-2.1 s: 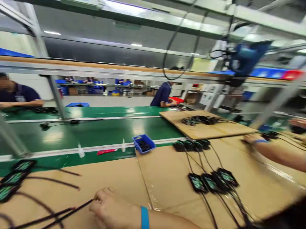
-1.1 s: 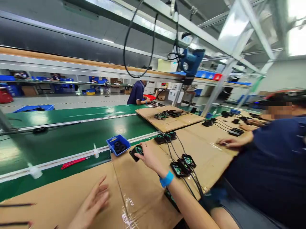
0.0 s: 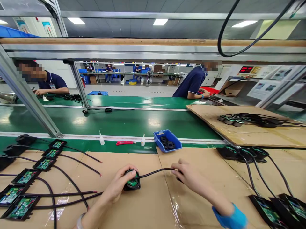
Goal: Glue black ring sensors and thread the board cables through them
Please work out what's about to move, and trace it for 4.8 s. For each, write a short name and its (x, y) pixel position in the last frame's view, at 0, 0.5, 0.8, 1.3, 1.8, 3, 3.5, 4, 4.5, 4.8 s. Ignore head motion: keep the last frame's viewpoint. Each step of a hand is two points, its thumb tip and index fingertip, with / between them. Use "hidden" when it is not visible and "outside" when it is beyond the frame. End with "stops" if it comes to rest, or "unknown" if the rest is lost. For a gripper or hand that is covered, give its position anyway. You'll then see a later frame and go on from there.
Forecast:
black round sensor housing with cabled board: (131, 180) (128, 176) (132, 172) (135, 174) (135, 172) (136, 172) (143, 180) (143, 181) (143, 181) (136, 178)
small white glue bottle: (143, 141) (143, 140) (152, 146) (163, 164) (160, 171) (158, 174) (164, 175) (157, 179) (169, 172) (163, 152)
left hand: (137, 172)/(137, 174) (134, 164)/(131, 168) (137, 179)/(134, 164) (132, 181)/(136, 168) (132, 178)/(138, 169) (131, 176)/(139, 169) (149, 192)/(142, 178) (150, 194)/(142, 180) (149, 193)/(142, 178) (142, 189)/(137, 172)
right hand: (173, 171)/(173, 177) (138, 138)/(140, 136) (148, 142)/(147, 140) (163, 162)/(160, 161) (154, 170)/(155, 170) (153, 175)/(152, 173) (158, 176)/(157, 171) (150, 181)/(150, 175) (163, 171)/(163, 167) (159, 153)/(162, 149)

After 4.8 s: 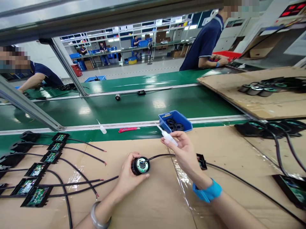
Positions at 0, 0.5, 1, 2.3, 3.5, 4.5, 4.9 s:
small white glue bottle: (169, 138) (146, 125) stops
black ring cover: hidden hidden hidden (135, 166) (144, 167) stops
left hand: (148, 175)/(141, 159) (147, 174)/(139, 159) (132, 154)/(133, 148) (140, 171)/(138, 161) (146, 177)/(149, 169) (146, 174)/(147, 175) (143, 175)/(147, 172)
right hand: (165, 139)/(168, 134) (141, 126)/(143, 125) (167, 122)/(170, 120) (151, 170)/(154, 164) (159, 163)/(156, 163) (157, 177)/(148, 175) (155, 179)/(145, 175)

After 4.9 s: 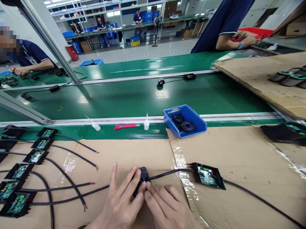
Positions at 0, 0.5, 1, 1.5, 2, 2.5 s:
black round sensor housing with cabled board: (141, 179) (140, 182) (126, 155) (121, 146) stops
black ring cover: (140, 179) (138, 183) (125, 156) (120, 145) (120, 141) hidden
left hand: (139, 194)/(145, 187) (142, 189)/(143, 184) (126, 162)/(129, 160) (122, 147)/(122, 144) (114, 136)/(115, 124) (123, 133)/(126, 134)
right hand: (155, 204)/(142, 191) (192, 172)/(187, 165) (181, 154)/(174, 145) (135, 152)/(125, 151) (129, 154)/(117, 145) (127, 155)/(117, 143)

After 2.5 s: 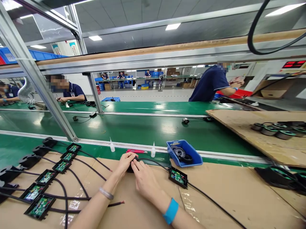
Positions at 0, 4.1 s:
left hand: (136, 155)/(137, 157) (134, 167)/(140, 160)

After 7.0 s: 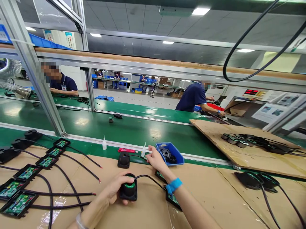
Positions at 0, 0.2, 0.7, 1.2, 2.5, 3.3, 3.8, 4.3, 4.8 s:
black round sensor housing with cabled board: (129, 188) (131, 185) (134, 183) (135, 184) (134, 184) (134, 183) (135, 183) (135, 183) (140, 192)
small white glue bottle: (143, 151) (144, 150) (165, 181) (163, 179) (156, 181) (154, 182) (155, 183) stops
left hand: (136, 178)/(133, 179) (135, 178)/(134, 177) (138, 196)/(138, 176) (137, 193)/(139, 177) (133, 191)/(139, 176) (133, 190)/(139, 176) (133, 190)/(139, 176) (134, 190)/(138, 177) (147, 202)/(140, 186)
right hand: (144, 154)/(143, 148) (140, 145)/(141, 146) (168, 180)/(165, 180) (162, 178)/(160, 177) (153, 182)/(151, 180) (152, 184)/(150, 181) (153, 185)/(151, 182) (156, 186)/(153, 184) (152, 186)/(151, 181)

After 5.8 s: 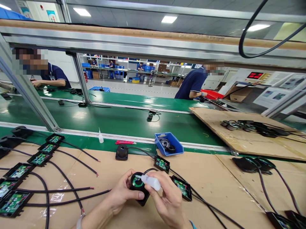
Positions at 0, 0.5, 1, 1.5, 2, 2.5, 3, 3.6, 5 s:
black round sensor housing with cabled board: (139, 186) (139, 186) (138, 183) (130, 177) (131, 181) (132, 182) (132, 182) (133, 181) (135, 182)
small white glue bottle: (153, 183) (152, 184) (170, 169) (145, 138) (142, 141) stops
left hand: (146, 197)/(139, 180) (147, 198)/(139, 180) (144, 196)/(137, 177) (135, 187)/(131, 172) (132, 192)/(131, 176) (128, 178)/(128, 161) (132, 170)/(131, 184) (127, 186)/(134, 174) (135, 185)/(138, 190)
right hand: (149, 183)/(147, 178) (149, 185)/(147, 179) (167, 170)/(167, 165) (141, 138)/(142, 138) (147, 139)/(149, 135) (168, 137)/(169, 137) (131, 175)/(124, 172) (140, 188)/(143, 178) (151, 183)/(146, 187)

